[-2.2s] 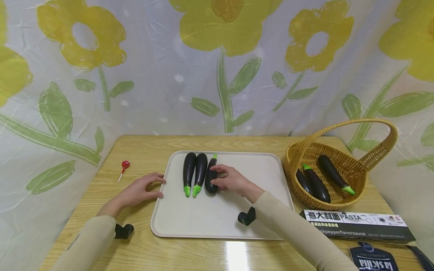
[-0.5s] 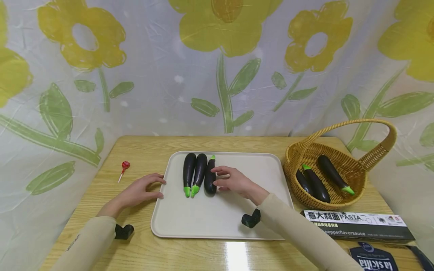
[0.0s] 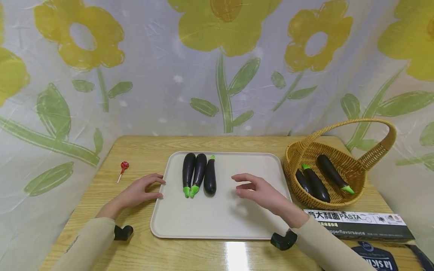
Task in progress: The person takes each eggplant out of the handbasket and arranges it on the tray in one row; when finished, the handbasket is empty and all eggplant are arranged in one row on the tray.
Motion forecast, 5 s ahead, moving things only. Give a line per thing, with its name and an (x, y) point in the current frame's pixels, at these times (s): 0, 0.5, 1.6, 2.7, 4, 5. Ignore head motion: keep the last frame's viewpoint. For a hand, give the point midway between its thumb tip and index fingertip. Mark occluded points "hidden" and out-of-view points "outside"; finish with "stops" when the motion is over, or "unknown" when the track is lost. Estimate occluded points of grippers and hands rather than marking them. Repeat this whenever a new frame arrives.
dark purple eggplant with green stem: (315, 184) (315, 184) (315, 184) (312, 181) (317, 175) (325, 187)
right hand: (229, 184) (279, 181) (312, 154) (300, 167) (303, 167) (316, 179)

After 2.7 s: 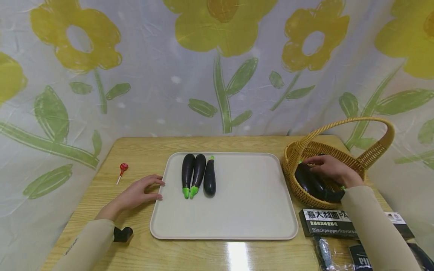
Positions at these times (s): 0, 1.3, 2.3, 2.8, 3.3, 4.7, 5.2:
dark purple eggplant with green stem: (311, 181) (316, 174) (323, 187) (311, 194) (268, 187) (223, 176) (221, 177)
right hand: (299, 167) (302, 167) (315, 178) (303, 185) (259, 179) (214, 168) (214, 169)

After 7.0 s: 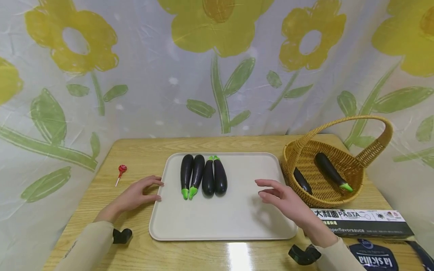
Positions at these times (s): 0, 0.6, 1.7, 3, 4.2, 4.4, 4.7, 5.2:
dark purple eggplant with green stem: (300, 179) (300, 179) (300, 179) (304, 176) (322, 175) (323, 181) (322, 193) (302, 198)
right hand: (252, 186) (288, 170) (297, 160) (293, 164) (309, 166) (310, 172) (310, 183) (288, 190)

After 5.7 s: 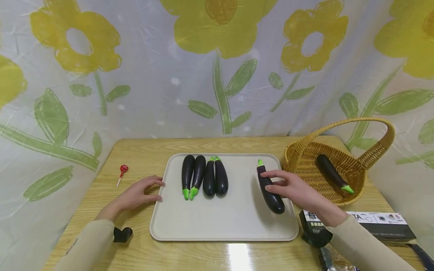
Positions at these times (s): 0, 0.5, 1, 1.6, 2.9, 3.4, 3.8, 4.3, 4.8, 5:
dark purple eggplant with green stem: (270, 188) (241, 178) (236, 174) stops
right hand: (257, 181) (231, 171) (225, 168) (227, 173) (230, 175) (230, 177) (229, 176) (229, 176) (231, 174) (234, 174)

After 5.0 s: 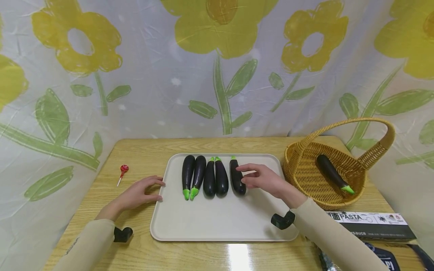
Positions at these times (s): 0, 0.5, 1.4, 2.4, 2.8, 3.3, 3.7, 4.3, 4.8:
dark purple eggplant with green stem: (332, 174) (332, 174) (332, 174) (330, 171) (324, 174) (320, 171) (321, 169) (322, 176) (322, 187)
right hand: (235, 174) (258, 177) (326, 147) (318, 157) (313, 161) (308, 161) (310, 160) (312, 163) (311, 173)

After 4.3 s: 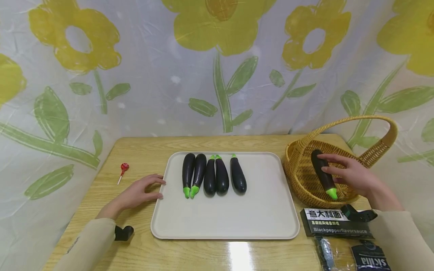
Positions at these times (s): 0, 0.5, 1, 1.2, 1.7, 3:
dark purple eggplant with green stem: (323, 174) (323, 185) (290, 180) (273, 176) (253, 172) (243, 173)
right hand: (313, 162) (312, 171) (278, 169) (260, 165) (242, 165) (235, 165)

